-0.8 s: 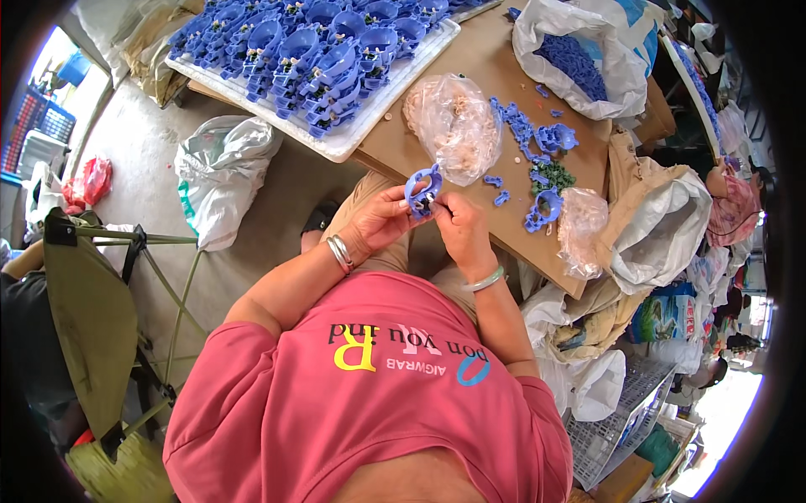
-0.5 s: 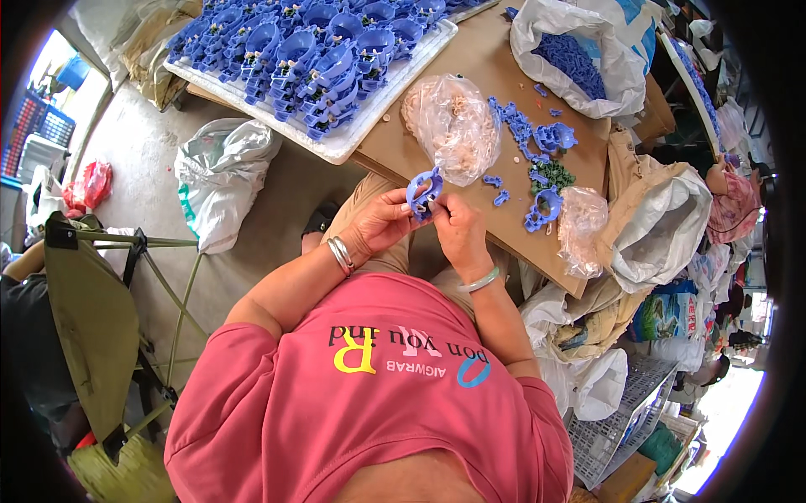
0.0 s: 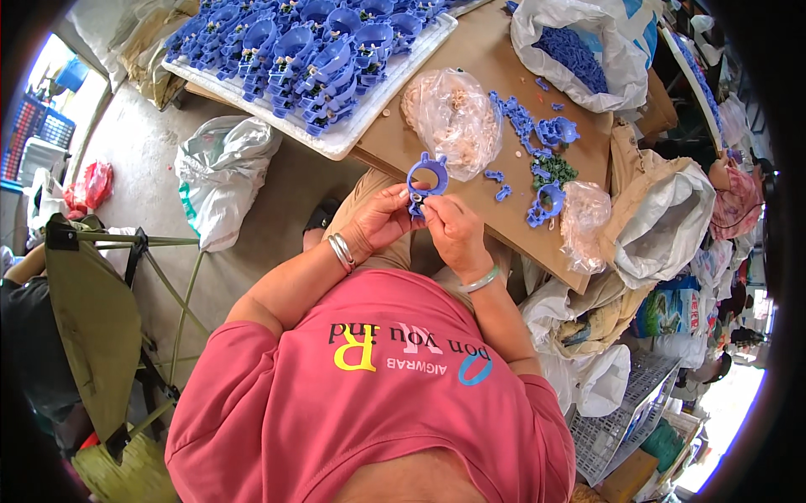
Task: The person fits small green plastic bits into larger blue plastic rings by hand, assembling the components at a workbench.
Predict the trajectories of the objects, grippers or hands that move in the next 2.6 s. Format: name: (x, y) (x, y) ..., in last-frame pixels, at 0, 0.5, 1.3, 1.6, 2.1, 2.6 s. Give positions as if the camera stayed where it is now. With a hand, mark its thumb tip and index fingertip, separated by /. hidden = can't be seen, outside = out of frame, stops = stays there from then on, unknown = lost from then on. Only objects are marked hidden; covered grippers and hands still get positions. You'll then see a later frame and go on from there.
blue plastic ring with fitted bits: (426, 182) (435, 214) (442, 204) (437, 205) (429, 217) (421, 202)
left hand: (405, 188)/(425, 185) (410, 197)/(431, 214) (422, 219)/(426, 200) (417, 207)/(427, 208) (409, 215)/(414, 218) (400, 202)/(410, 203)
right hand: (428, 206)/(431, 201) (460, 196)/(452, 175) (487, 192)/(481, 168) (451, 199)/(452, 181) (438, 203)/(438, 195) (491, 180)/(494, 171)

